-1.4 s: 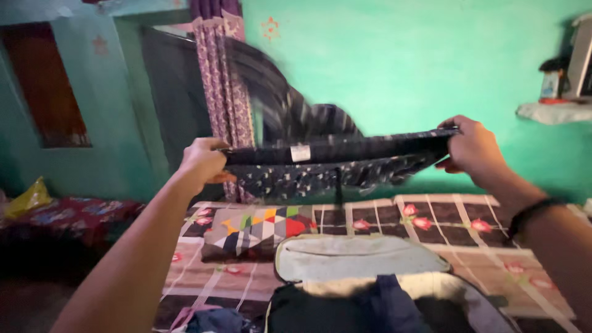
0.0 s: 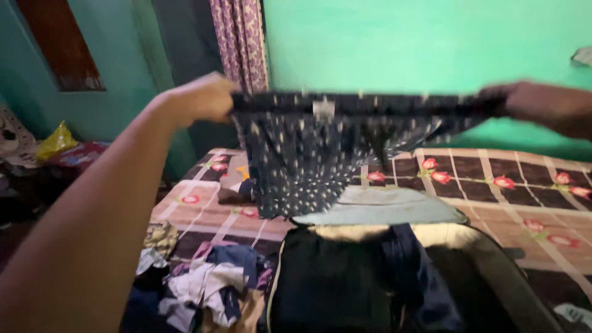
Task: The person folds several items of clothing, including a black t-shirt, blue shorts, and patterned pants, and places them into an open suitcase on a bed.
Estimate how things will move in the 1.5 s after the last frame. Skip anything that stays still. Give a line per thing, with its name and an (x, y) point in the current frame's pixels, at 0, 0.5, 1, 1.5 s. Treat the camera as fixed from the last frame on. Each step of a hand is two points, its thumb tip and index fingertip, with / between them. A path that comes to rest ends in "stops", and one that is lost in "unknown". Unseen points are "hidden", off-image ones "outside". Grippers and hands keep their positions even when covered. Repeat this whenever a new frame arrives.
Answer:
dark blue patterned pants: (333, 139) (349, 270) (348, 285) (336, 227)
left hand: (228, 117)/(232, 108) (240, 260)/(251, 266) (219, 302)/(236, 281) (270, 198)/(268, 206)
right hand: (487, 114)/(473, 112) (473, 274)/(452, 248) (475, 321)/(432, 277) (416, 188)/(413, 196)

